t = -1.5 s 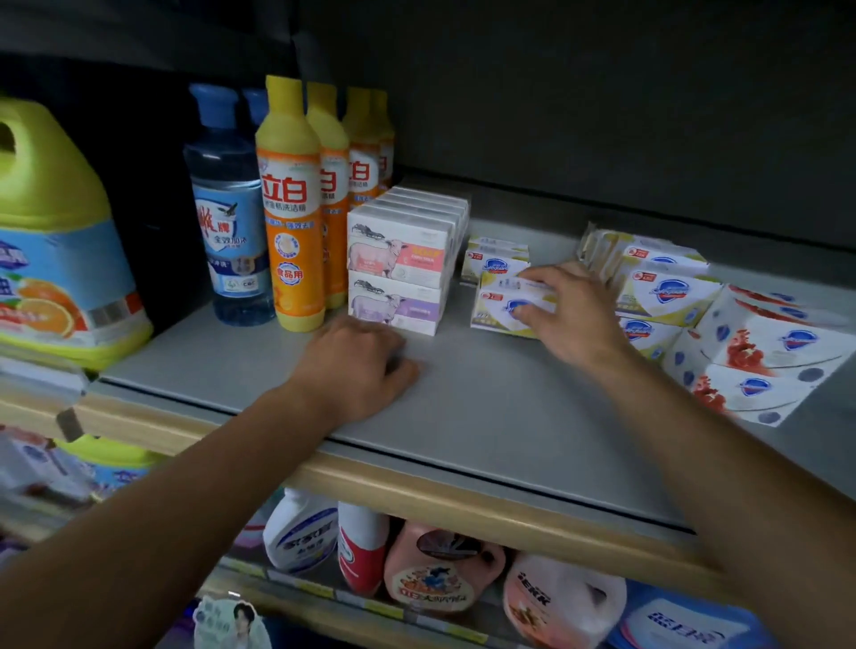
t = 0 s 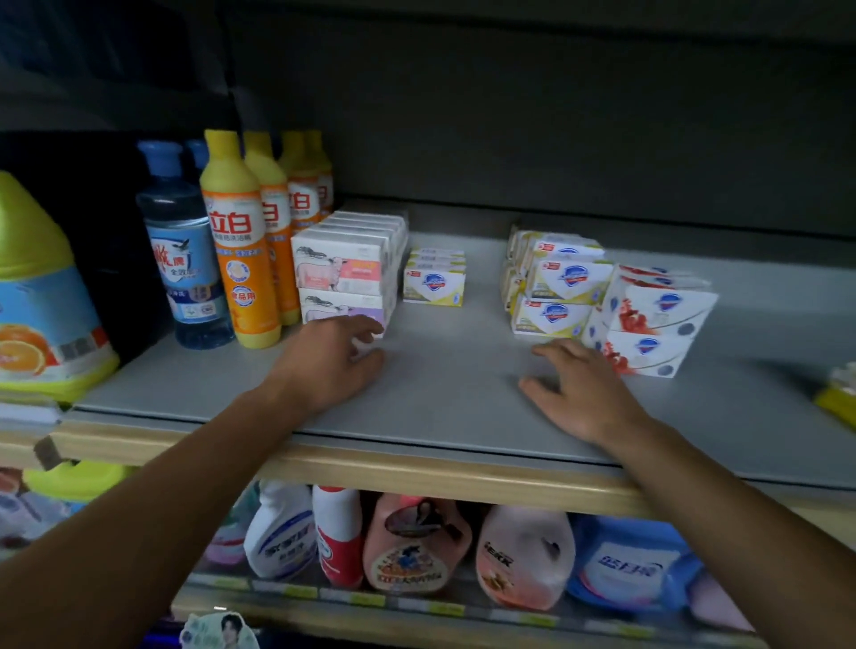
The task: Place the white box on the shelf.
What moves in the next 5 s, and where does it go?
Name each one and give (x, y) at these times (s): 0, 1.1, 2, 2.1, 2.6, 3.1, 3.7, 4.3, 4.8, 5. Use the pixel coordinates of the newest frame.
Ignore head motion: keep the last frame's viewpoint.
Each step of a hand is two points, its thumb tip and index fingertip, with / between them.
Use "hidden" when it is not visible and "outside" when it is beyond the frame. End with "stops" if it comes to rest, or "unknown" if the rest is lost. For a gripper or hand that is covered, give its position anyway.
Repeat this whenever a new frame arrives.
white and yellow soap box: (570, 278) (567, 277) (476, 325) (466, 341) (455, 330) (463, 366) (467, 364) (454, 340) (457, 340) (463, 353)
left hand: (381, 354)/(379, 333) (557, 274)/(521, 269) (470, 315)/(463, 316) (460, 328)/(455, 331) (423, 323)/(429, 311) (433, 320)/(408, 357) (449, 342)/(450, 347) (425, 314)/(428, 314) (434, 355)/(421, 306) (437, 352)/(431, 310)
right hand: (521, 380)/(534, 349) (540, 384)/(547, 372) (536, 389)/(548, 357) (526, 388)/(539, 339) (462, 364)/(481, 309) (512, 314)/(477, 351) (512, 317)/(489, 349) (482, 353)/(483, 312) (485, 362)/(485, 314) (484, 375)/(487, 313)

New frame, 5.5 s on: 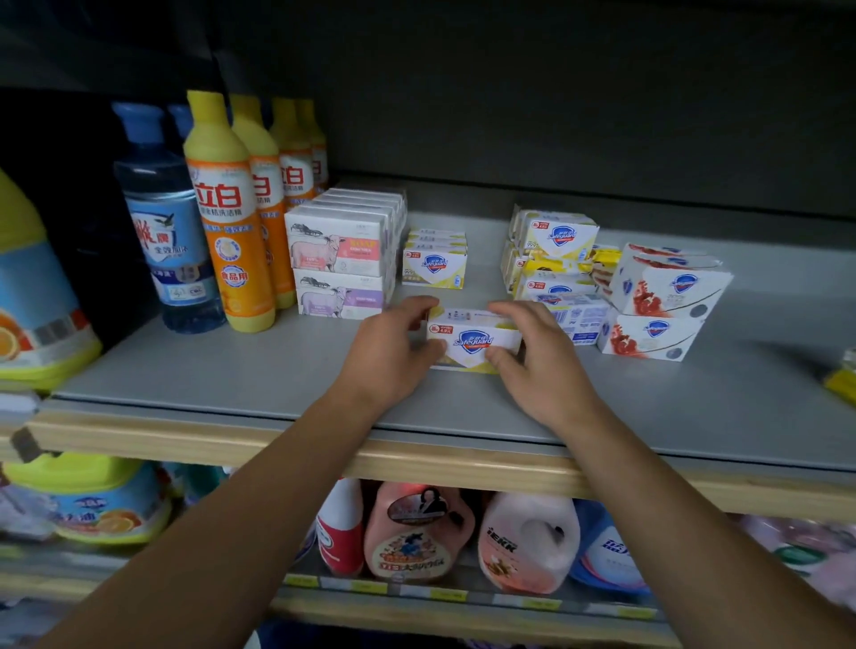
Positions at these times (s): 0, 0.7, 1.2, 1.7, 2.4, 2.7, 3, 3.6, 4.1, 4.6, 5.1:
white and yellow soap box: (472, 340) (441, 286) (423, 272) stops
white and yellow soap box: (575, 318) (575, 318) (575, 318) (556, 327) (417, 329) (410, 330) (384, 314) (395, 322) (400, 316) (404, 328) (416, 311)
left hand: (439, 342)/(435, 298) (383, 345)/(369, 340) (379, 350)/(372, 338) (379, 347)/(369, 342) (380, 327)/(389, 311) (379, 327)/(379, 316) (341, 288)/(345, 324) (359, 302)/(354, 337) (361, 301)/(363, 322) (366, 305)/(375, 318) (378, 333)/(370, 270)
right hand: (488, 350)/(489, 304) (451, 291)/(451, 254) (430, 277)/(432, 247) (479, 285)/(484, 255) (394, 334)/(396, 287) (391, 339)/(406, 294) (412, 362)/(410, 281) (443, 293)/(431, 347) (451, 291)/(433, 334) (452, 291)/(431, 342) (432, 318)/(438, 281)

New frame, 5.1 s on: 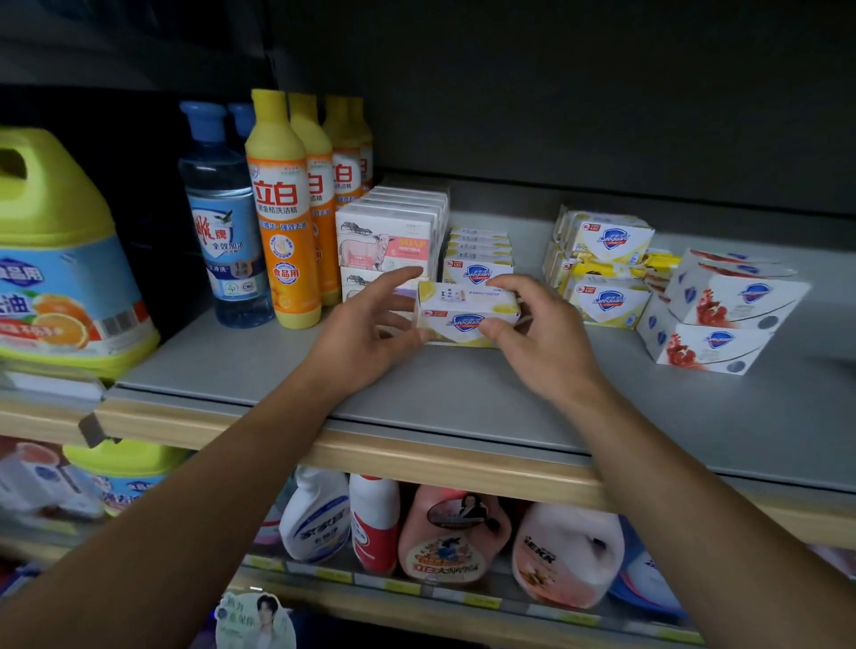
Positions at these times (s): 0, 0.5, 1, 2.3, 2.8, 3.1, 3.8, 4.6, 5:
white and yellow soap box: (467, 314) (480, 294) (469, 286) (476, 286) stops
white and yellow soap box: (606, 301) (606, 301) (606, 301) (606, 301) (606, 301) (605, 304) (512, 327) (507, 304) (488, 319)
left hand: (428, 336)/(421, 271) (440, 360)/(427, 336) (438, 361)/(428, 335) (479, 345)/(477, 315) (591, 304)/(578, 271) (585, 305)/(571, 276) (480, 295)/(492, 310) (453, 289)/(463, 308) (451, 323)/(452, 299)
right hand: (482, 322)/(489, 284) (495, 293)/(499, 266) (484, 285)/(492, 260) (581, 381)/(587, 351) (579, 379)/(583, 354) (584, 379)/(584, 358) (541, 360)/(535, 292) (527, 314)/(529, 300) (507, 342)/(508, 301)

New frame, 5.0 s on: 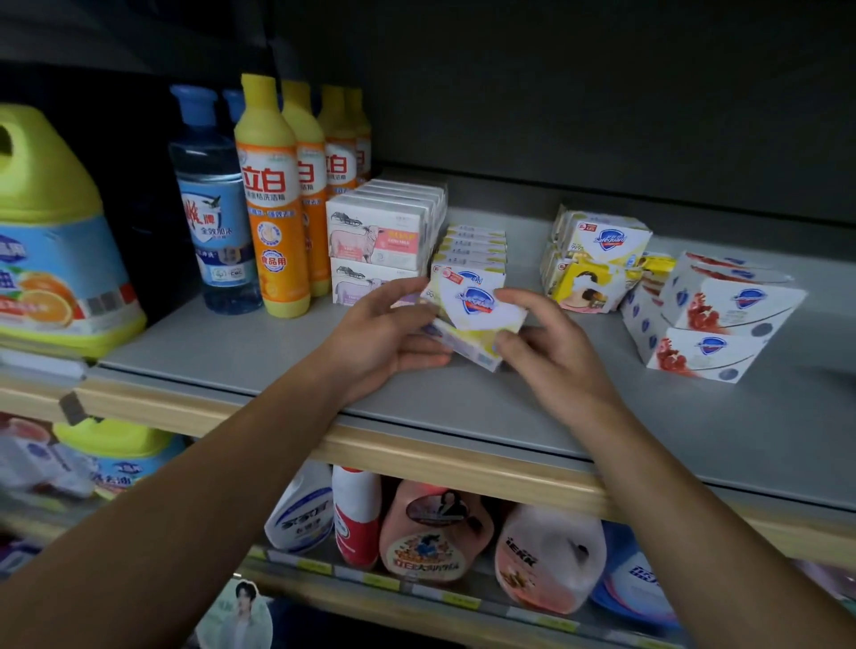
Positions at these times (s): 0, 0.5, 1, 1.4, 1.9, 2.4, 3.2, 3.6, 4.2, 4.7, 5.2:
white and yellow soap box: (472, 314) (475, 324) (497, 337) (457, 292) stops
yellow and pink soap packet: (590, 286) (590, 286) (590, 286) (590, 286) (590, 286) (590, 286) (600, 286) (598, 292) (499, 342) (517, 330) (528, 318)
left hand: (435, 317)/(438, 293) (451, 347)/(461, 286) (401, 342)/(382, 343) (394, 345)/(387, 336) (398, 346)/(392, 328) (394, 346)/(396, 316) (595, 285)/(592, 252) (588, 290)/(584, 263) (475, 310)/(496, 320) (493, 292)/(500, 334) (486, 286)/(500, 325)
right hand: (490, 338)/(493, 297) (510, 339)/(502, 299) (501, 338)/(503, 305) (459, 296)/(462, 260) (457, 298)/(459, 266) (530, 325)/(546, 295) (555, 368)/(566, 344) (557, 368)/(566, 345) (519, 365)/(518, 310) (531, 343)/(531, 336) (533, 343)/(541, 317)

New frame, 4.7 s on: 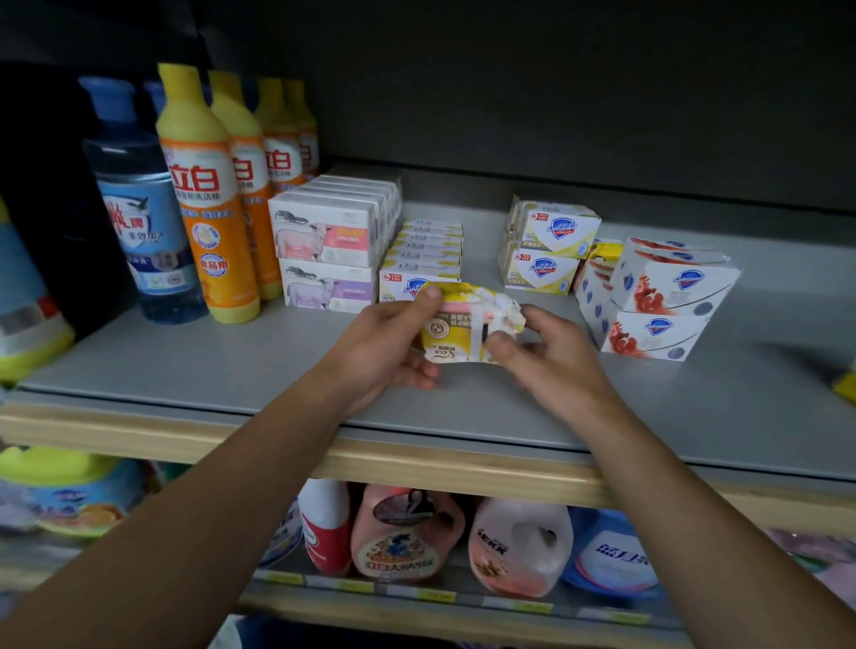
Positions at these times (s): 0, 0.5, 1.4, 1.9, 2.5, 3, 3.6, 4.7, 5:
yellow and pink soap packet: (469, 322) (478, 309) (840, 359) outside outside outside hidden hidden hidden
white and yellow soap box: (559, 229) (559, 229) (559, 229) (559, 229) (559, 229) (559, 229) (546, 220) (440, 305) (436, 303)
left hand: (443, 286)/(454, 328) (435, 280)/(453, 318) (650, 401)/(639, 376) (680, 438)/(655, 392) (644, 420)/(633, 386) (447, 346)/(422, 330) (434, 345)/(422, 334) (397, 278)/(401, 278) (398, 259)/(416, 291)
right hand: (486, 334)/(485, 328) (487, 334)/(493, 308) (788, 381)/(824, 322) outside outside (538, 233)/(552, 185) (527, 236)/(543, 199) (456, 358)/(471, 266) (462, 332)/(469, 295)

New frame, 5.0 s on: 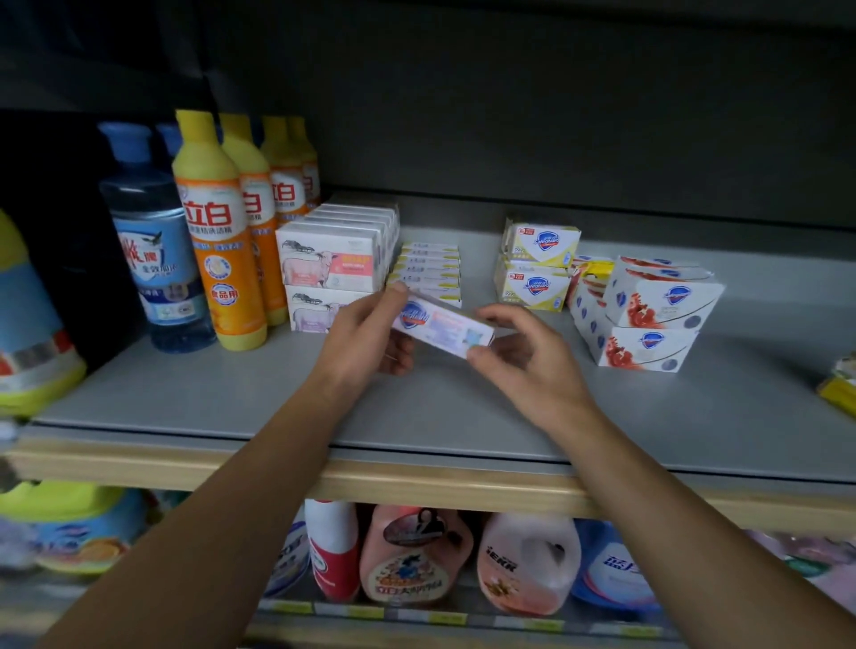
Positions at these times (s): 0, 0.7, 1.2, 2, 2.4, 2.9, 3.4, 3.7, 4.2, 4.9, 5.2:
white and yellow soap box: (441, 325) (468, 341) (437, 325) (463, 331) (478, 353) (482, 245) (428, 241) stops
left hand: (403, 285)/(421, 315) (427, 310)/(405, 361) (414, 295)/(411, 282) (430, 319)/(438, 317) (413, 343)/(419, 331) (407, 362)/(399, 359) (403, 360)/(398, 355) (403, 360)/(400, 355) (403, 360)/(404, 344) (531, 274)/(527, 252) (541, 291)/(529, 262)
right hand: (467, 352)/(472, 317) (524, 302)/(488, 339) (465, 368)/(464, 320) (463, 357)/(470, 310) (485, 356)/(491, 312) (488, 242)/(487, 210) (431, 234)/(430, 214) (427, 234)/(427, 212) (490, 308)/(498, 284) (498, 358)/(503, 337) (498, 358)/(501, 337)

